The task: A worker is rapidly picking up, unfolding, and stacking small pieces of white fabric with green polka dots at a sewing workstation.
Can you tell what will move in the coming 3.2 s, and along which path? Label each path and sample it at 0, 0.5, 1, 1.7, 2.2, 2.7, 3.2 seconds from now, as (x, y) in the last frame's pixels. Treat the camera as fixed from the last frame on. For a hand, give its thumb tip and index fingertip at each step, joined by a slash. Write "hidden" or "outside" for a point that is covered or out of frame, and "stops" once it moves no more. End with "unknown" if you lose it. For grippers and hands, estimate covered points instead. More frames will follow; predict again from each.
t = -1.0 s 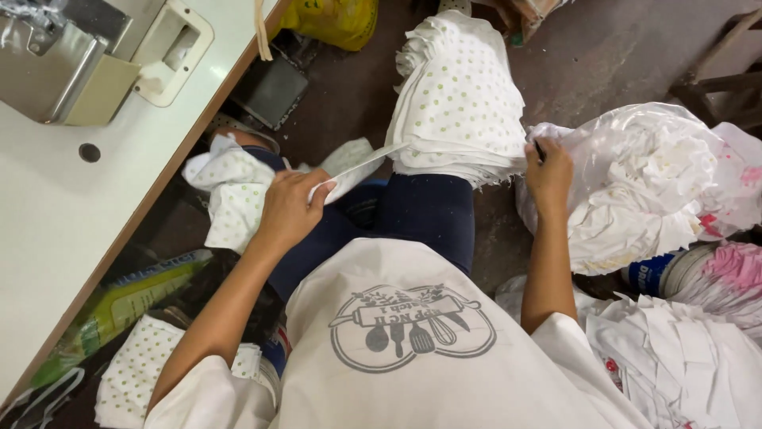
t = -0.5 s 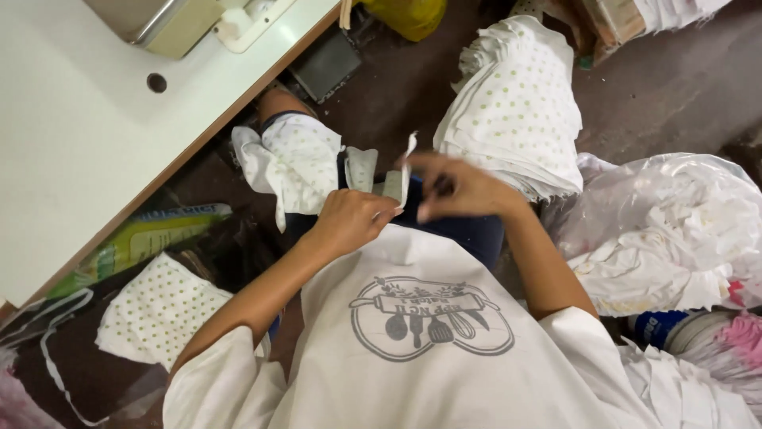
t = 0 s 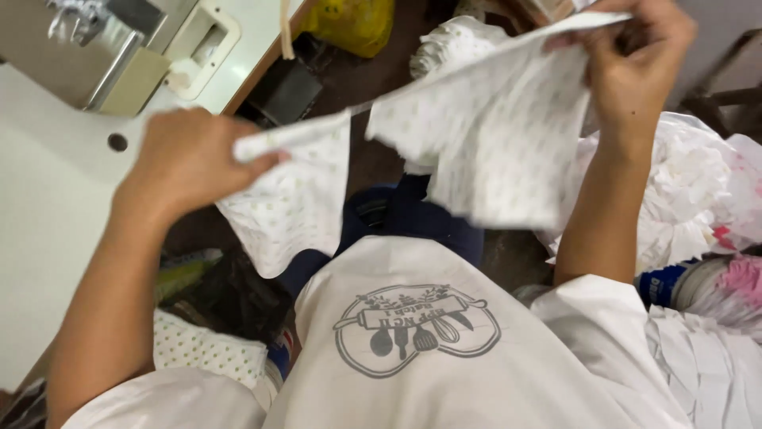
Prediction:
white fabric piece with green dots: (500, 131) (500, 74) (497, 101) (497, 101) hidden hidden hidden
white fabric piece with green dots: (292, 191) (353, 136) (366, 199) (552, 16) (472, 92) (486, 61) (486, 61)
dark gray thread snips: (624, 42) (559, 154) hidden hidden (553, 155) outside outside
stack of green-dotted fabric: (450, 60) (450, 60) (450, 60) (450, 60) (450, 60) (484, 59) (485, 61)
left hand: (290, 163)/(248, 169) (347, 185)/(341, 178) (362, 223)/(364, 223) outside (405, 152)/(427, 143) (432, 101)/(404, 105) (438, 103)/(419, 119)
right hand: (582, 23)/(602, 28) (542, 152)/(548, 142) (414, 172)/(402, 154) (721, 28)/(727, 11) (548, 163)/(558, 146) outside (466, 163)/(444, 185)

